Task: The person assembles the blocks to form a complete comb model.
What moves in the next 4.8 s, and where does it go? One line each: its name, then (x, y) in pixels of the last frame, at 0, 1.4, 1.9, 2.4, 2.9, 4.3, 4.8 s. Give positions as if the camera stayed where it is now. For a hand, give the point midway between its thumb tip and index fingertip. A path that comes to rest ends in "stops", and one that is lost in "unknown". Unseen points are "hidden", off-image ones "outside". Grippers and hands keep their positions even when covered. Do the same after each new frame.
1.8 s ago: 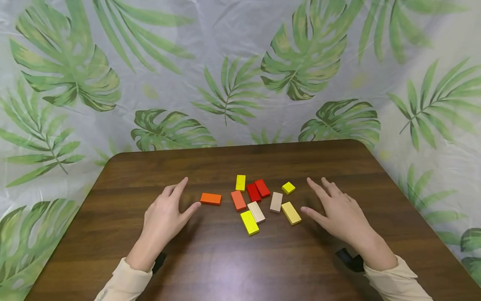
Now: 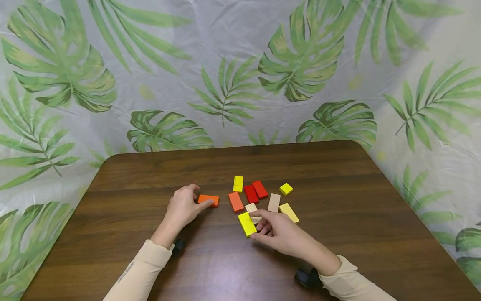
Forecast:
bright orange rectangular block: (208, 201) (210, 201) (210, 202) (210, 201) (207, 193) (211, 187) (211, 187)
left hand: (212, 195) (216, 198) (215, 205) (214, 205) (212, 195) (215, 187) (214, 188)

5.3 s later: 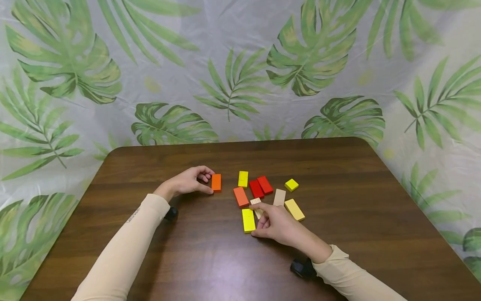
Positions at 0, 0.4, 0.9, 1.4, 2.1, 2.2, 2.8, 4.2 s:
bright yellow rectangular block: (249, 220) (248, 220) (243, 215) (234, 208) (225, 202) (224, 202) (219, 201) (216, 198)
right hand: (256, 221) (256, 222) (250, 216) (240, 208) (232, 201) (231, 201) (225, 201) (222, 199)

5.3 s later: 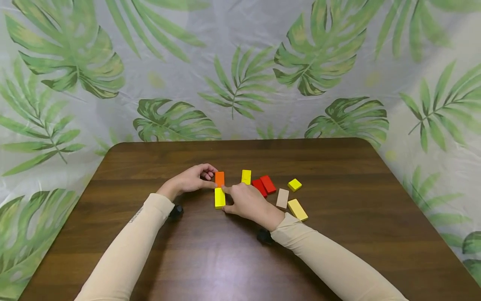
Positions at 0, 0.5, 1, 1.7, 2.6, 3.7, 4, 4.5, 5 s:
left hand: (223, 179) (222, 179) (223, 178) (224, 187) stops
right hand: (226, 197) (226, 197) (226, 197) (227, 196) (226, 197) (262, 195) (279, 193) (299, 197) (302, 205)

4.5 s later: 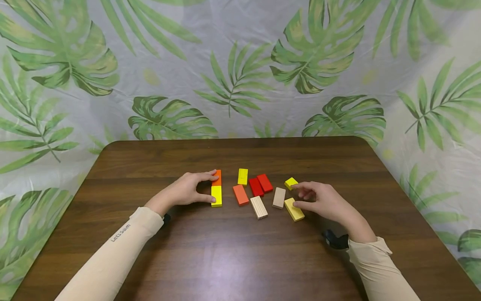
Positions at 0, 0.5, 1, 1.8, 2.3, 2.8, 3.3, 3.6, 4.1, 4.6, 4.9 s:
pale yellow rectangular block: (294, 210) (294, 210) (294, 210) (294, 211) (292, 205) (282, 197) (268, 198) (259, 201) (248, 207) (234, 212) (226, 216)
right hand: (296, 196) (299, 204) (299, 207) (300, 209) (298, 205) (289, 198) (275, 200) (266, 204) (255, 208) (243, 214) (234, 217)

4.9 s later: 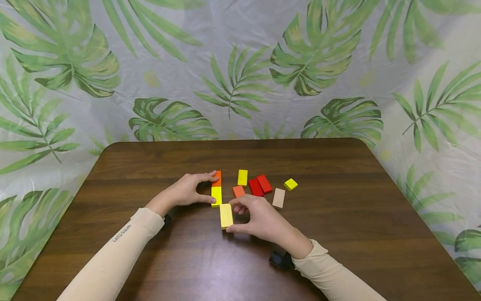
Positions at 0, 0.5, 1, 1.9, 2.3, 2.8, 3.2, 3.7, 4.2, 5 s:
pale yellow rectangular block: (226, 216) (219, 217) stops
right hand: (234, 217) (226, 219) stops

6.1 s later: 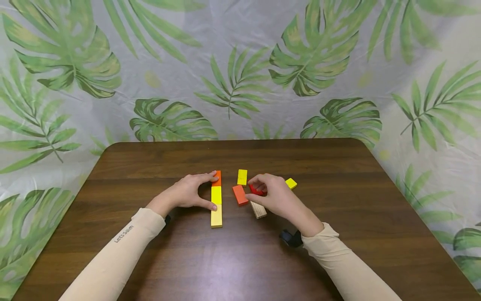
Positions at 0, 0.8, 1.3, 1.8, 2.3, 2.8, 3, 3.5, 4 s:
right hand: (252, 191) (293, 172) (300, 175) (297, 180) stops

